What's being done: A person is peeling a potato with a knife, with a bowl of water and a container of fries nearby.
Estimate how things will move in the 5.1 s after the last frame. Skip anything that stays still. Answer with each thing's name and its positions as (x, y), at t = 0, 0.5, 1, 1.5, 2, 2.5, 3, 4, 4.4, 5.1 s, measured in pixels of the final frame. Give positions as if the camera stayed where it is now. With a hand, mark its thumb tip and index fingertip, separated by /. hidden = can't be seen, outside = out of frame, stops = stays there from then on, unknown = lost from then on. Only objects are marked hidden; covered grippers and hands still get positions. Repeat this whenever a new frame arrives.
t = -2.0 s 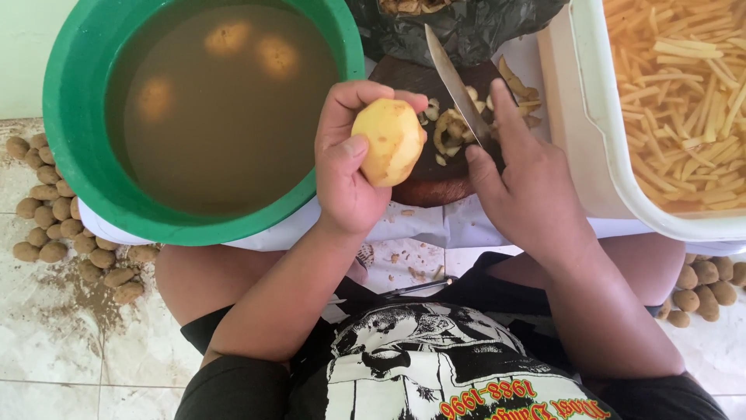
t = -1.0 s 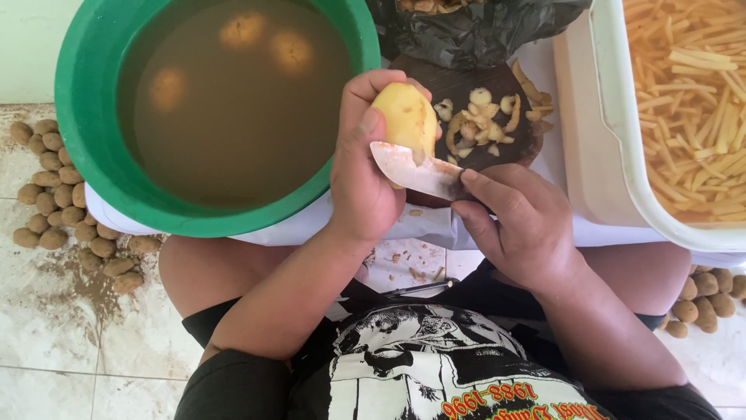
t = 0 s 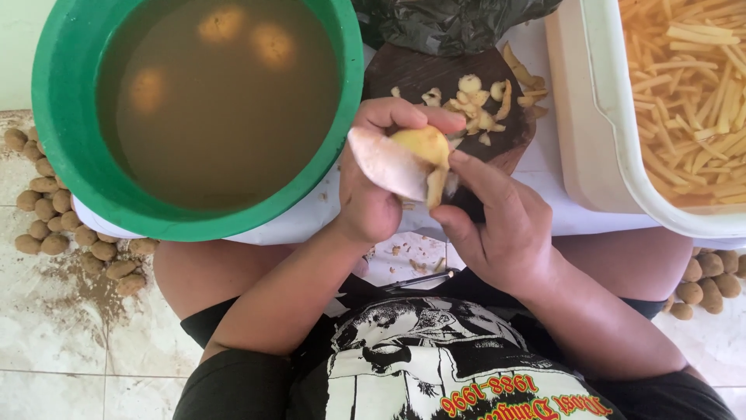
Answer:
peeled yellow potato: (420, 152) (396, 146) (395, 129) (369, 116) (397, 129) (405, 140) (379, 119) (381, 127) (379, 134) (382, 134)
black-handled kitchen knife: (417, 178) (462, 92) (478, 95) (450, 159) (450, 155) (482, 120) (480, 152) (473, 167) (469, 172) (469, 173)
left hand: (404, 157)/(418, 128) (373, 139)/(381, 102) (382, 130)/(392, 91) (347, 123)/(362, 75) (379, 123)/(401, 93) (391, 141)/(401, 99) (432, 175)/(399, 69) (435, 174)/(406, 82) (434, 184)/(408, 91) (436, 189)/(410, 88)
right hand: (439, 213)/(467, 161) (469, 145)/(489, 87) (481, 141)/(512, 88) (472, 183)/(485, 144) (468, 183)/(484, 143) (488, 166)/(505, 132) (509, 177)/(508, 137) (495, 189)/(501, 147) (490, 196)/(495, 152) (494, 199)/(492, 154)

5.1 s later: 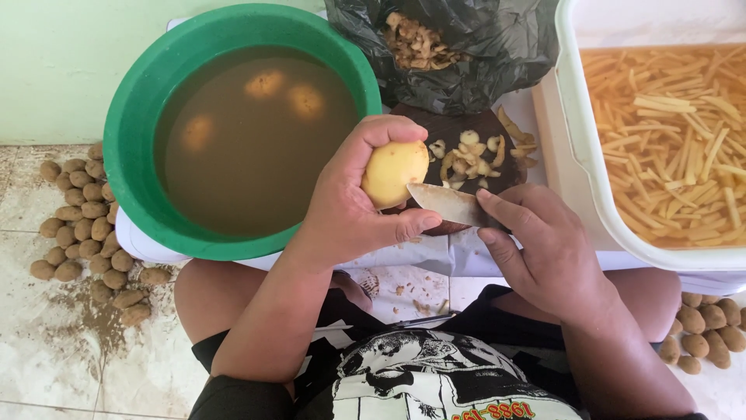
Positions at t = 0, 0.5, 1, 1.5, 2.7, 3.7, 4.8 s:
peeled yellow potato: (395, 173) (392, 179) (370, 191) (371, 180) (384, 182) (442, 184) (433, 171)
black-handled kitchen knife: (466, 209) (463, 211) (453, 223) (463, 221) (456, 229) (530, 182) (492, 162)
left hand: (437, 218)/(418, 139) (433, 219)/(420, 154) (389, 227)/(389, 166) (392, 217)/(383, 155) (378, 198)/(414, 151) (453, 214)/(443, 156) (434, 205)/(428, 165)
right hand: (488, 232)/(486, 193) (483, 231)/(486, 194) (473, 240)/(477, 207) (486, 239)/(490, 203) (474, 246)/(482, 213) (468, 207)/(472, 201) (484, 185)/(491, 167)

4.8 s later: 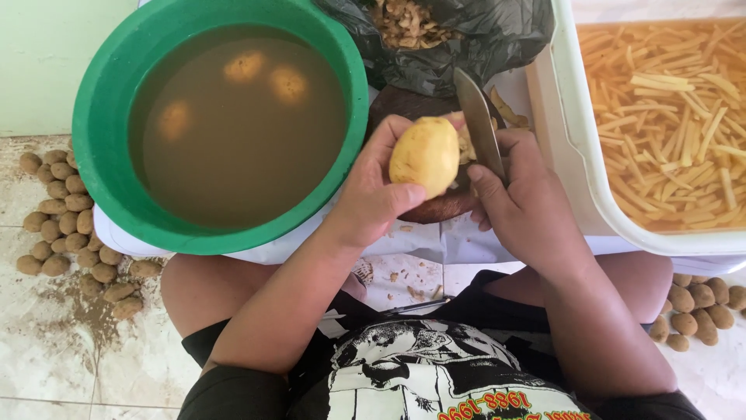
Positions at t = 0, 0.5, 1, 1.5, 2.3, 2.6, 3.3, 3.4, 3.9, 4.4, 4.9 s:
peeled yellow potato: (424, 156) (428, 148) (443, 153) (411, 144) (400, 154) (414, 160) (407, 158) (405, 158) (413, 163) (412, 169) (409, 174)
black-handled kitchen knife: (486, 146) (513, 121) (518, 137) (452, 151) (422, 201) (424, 206) (420, 207) (417, 208) (417, 210) stops
left hand: (426, 192)/(419, 150) (428, 180)/(430, 132) (445, 183)/(446, 124) (386, 118)/(412, 111) (358, 117)/(420, 139) (383, 130)/(401, 127) (360, 133)/(383, 126) (364, 131)/(392, 120) (370, 139)/(389, 130) (371, 149)/(397, 135) (367, 162)/(396, 142)
right hand: (478, 171)/(485, 152) (480, 166)/(517, 110) (472, 174)/(497, 118) (466, 203)/(479, 161) (441, 221)/(442, 198) (441, 219)/(441, 184) (438, 220)/(436, 182) (435, 220)/(435, 182) (433, 223)/(434, 185) (429, 230)/(443, 189) (429, 232)/(439, 194)

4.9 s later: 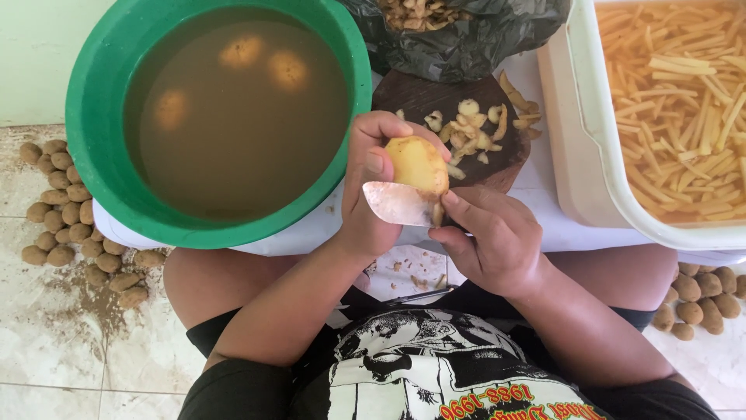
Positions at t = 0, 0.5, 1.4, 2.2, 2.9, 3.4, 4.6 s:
peeled yellow potato: (416, 167) (417, 170) (419, 160) (409, 166) (374, 153) (378, 153) (366, 124)
black-handled kitchen knife: (422, 209) (424, 208) (418, 193) (435, 132) (444, 84) (445, 101) (415, 172)
left hand: (371, 155)/(401, 133) (376, 159)/(412, 139) (380, 120)/(427, 133) (371, 114)/(420, 134) (321, 100)/(377, 115) (327, 99)/(383, 115) (324, 96)/(342, 95)
right hand: (435, 227)/(446, 187) (436, 230)/(454, 182) (433, 212)/(442, 171) (455, 182)/(446, 153) (452, 128)/(480, 54) (446, 153)/(494, 67) (441, 197)/(442, 167)

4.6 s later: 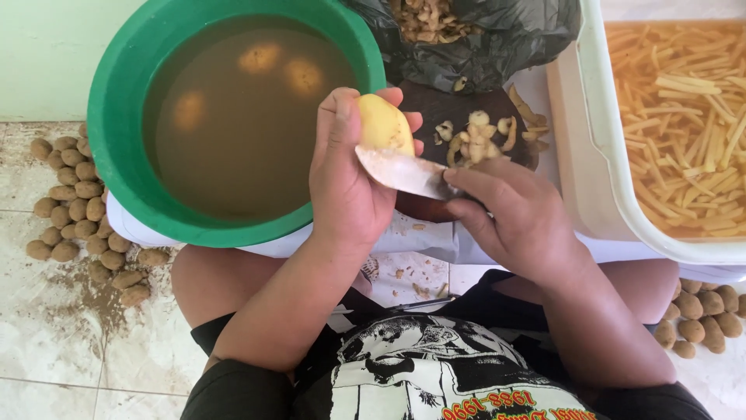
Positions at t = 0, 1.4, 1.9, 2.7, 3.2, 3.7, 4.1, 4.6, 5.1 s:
peeled yellow potato: (384, 131) (421, 162) (419, 166) (419, 189) (405, 149) (401, 131) (384, 121) (386, 126) (377, 168)
black-handled kitchen knife: (428, 178) (415, 184) (415, 198) (438, 157) (478, 106) (471, 132) (467, 180) (465, 186) (459, 219)
left hand: (346, 103)/(361, 102) (389, 125)/(411, 132) (396, 137)/(408, 141) (398, 167)/(408, 159) (345, 108)/(394, 106) (383, 119)/(387, 75) (419, 179)/(376, 58) (422, 184)/(385, 66) (401, 228)/(392, 131)
right hand: (453, 204)/(455, 174) (443, 213)/(450, 184) (437, 228)/(449, 179) (456, 213)/(459, 182) (475, 150)/(488, 106) (494, 169)/(496, 134) (496, 210)/(498, 180) (494, 216)/(499, 187) (490, 242)/(483, 212)

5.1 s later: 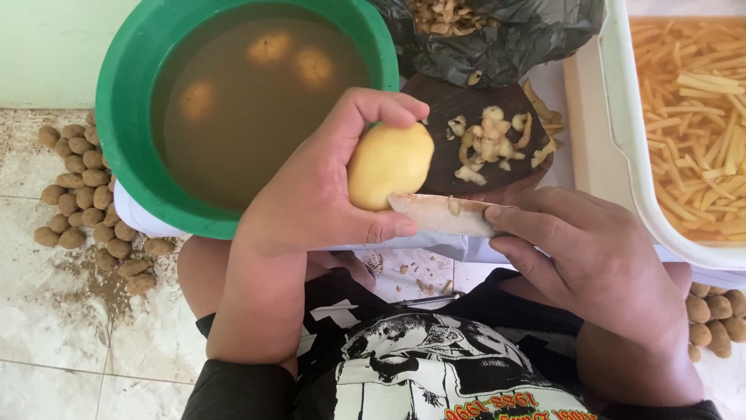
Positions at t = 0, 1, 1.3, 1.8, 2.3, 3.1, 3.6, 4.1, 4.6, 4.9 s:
peeled yellow potato: (389, 165) (413, 157) (400, 177) (395, 185) (436, 160) (469, 172) (465, 167) (450, 143) (423, 142) (423, 145)
black-handled kitchen knife: (470, 218) (494, 210) (483, 220) (500, 198) (520, 142) (592, 125) (593, 129) (540, 140) (498, 198) (498, 201)
left hand: (413, 227)/(407, 127) (405, 197)/(411, 128) (384, 207)/(403, 154) (381, 209)/(401, 161) (436, 176)/(444, 140) (475, 196)/(509, 133) (473, 197)/(493, 127) (469, 179)/(455, 94) (457, 192)/(438, 93) (458, 196)/(444, 105)
right hand: (501, 243)/(495, 212) (526, 238)/(528, 208) (511, 250)/(512, 215) (533, 238)/(536, 203) (532, 206)/(540, 155) (507, 177)/(635, 99) (520, 163)/(625, 83) (538, 190)/(548, 154) (520, 231)/(527, 185) (518, 233)/(526, 187)

